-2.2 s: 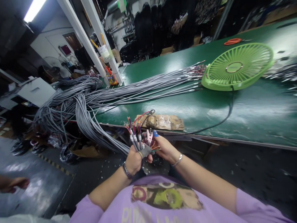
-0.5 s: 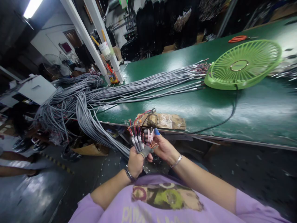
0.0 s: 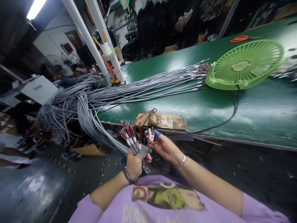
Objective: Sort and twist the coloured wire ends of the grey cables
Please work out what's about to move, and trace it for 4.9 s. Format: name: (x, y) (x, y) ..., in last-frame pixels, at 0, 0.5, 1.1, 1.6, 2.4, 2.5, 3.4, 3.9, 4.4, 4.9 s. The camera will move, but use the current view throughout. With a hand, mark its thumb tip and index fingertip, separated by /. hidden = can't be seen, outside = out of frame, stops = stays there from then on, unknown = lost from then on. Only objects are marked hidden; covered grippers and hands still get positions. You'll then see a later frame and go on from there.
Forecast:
left hand: (149, 145)/(147, 152) (150, 144)/(149, 152) (149, 148)/(148, 156) (156, 155)/(152, 163) (149, 152)/(150, 162) (148, 150)/(150, 159) (145, 147)/(145, 154) (147, 149)/(148, 158) (150, 147)/(148, 154) (154, 143)/(152, 151)
right hand: (153, 130)/(148, 134) (153, 128)/(146, 134) (153, 137)/(149, 143) (149, 149)/(151, 152) (146, 150)/(151, 153) (147, 149)/(150, 152) (150, 154)/(153, 156) (146, 147)/(149, 151) (154, 130)/(151, 137) (153, 128)/(147, 141)

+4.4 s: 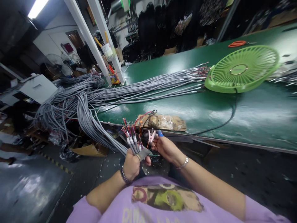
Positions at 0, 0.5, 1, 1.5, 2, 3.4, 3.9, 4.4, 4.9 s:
right hand: (154, 131)/(151, 138) (153, 129)/(147, 142) (155, 128)/(148, 135) (153, 133)/(153, 139) (152, 130)/(148, 135) (152, 131)/(146, 134) (152, 131)/(150, 135) stops

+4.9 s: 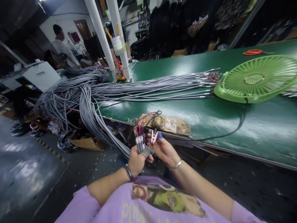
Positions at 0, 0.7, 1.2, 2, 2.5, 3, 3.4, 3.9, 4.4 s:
left hand: (153, 145)/(151, 152) (153, 153)/(149, 162) (152, 150)/(147, 156) (154, 148)/(153, 153) (151, 151)/(149, 160) (145, 150)/(147, 154) (148, 145)/(149, 154) (153, 146)/(149, 151) (147, 148)/(149, 154)
right hand: (154, 133)/(151, 134) (151, 151)/(152, 153) (154, 154)/(154, 155) (155, 134)/(149, 140) (148, 145)/(145, 147) (148, 145)/(149, 149) (153, 131)/(148, 136) (154, 129)/(147, 133) (157, 135)/(154, 141)

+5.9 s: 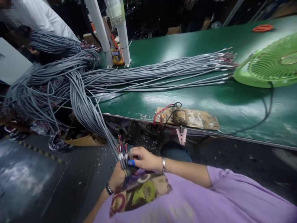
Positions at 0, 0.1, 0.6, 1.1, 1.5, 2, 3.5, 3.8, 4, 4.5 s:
bunch of grey cables with coloured wire ends: (95, 121) (93, 121) (98, 136) (110, 149) (111, 139) (112, 137) (114, 133) stops
pink clothes peg: (181, 136) (181, 136) (181, 136) (181, 136) (181, 136) (181, 136) (171, 134) stops
left hand: (137, 168)/(135, 163) (134, 166)/(133, 163) (148, 167)/(146, 171) (187, 167)/(171, 164) (166, 154)/(160, 160) (166, 153)/(161, 161) (176, 148)/(164, 152) (177, 148)/(165, 152) (177, 148)/(165, 152) (171, 147)/(165, 154)
right hand: (126, 165)/(132, 164) (125, 164)/(130, 163) (146, 162)/(147, 161) (177, 161)/(178, 158) (172, 161)/(170, 157) (172, 156)/(163, 152) (172, 125)/(164, 134) (169, 124)/(163, 132) (170, 123)/(162, 132) (172, 127)/(165, 134)

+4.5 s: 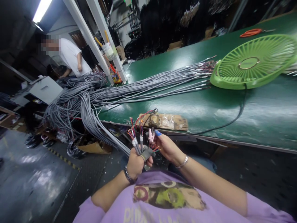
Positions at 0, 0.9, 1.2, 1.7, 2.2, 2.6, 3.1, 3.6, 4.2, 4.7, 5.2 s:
right hand: (153, 130)/(151, 138) (152, 128)/(148, 135) (156, 127)/(149, 135) (155, 146)/(152, 149) (154, 131)/(151, 141) (154, 129)/(148, 136) (155, 128)/(149, 135) (154, 129)/(151, 136) stops

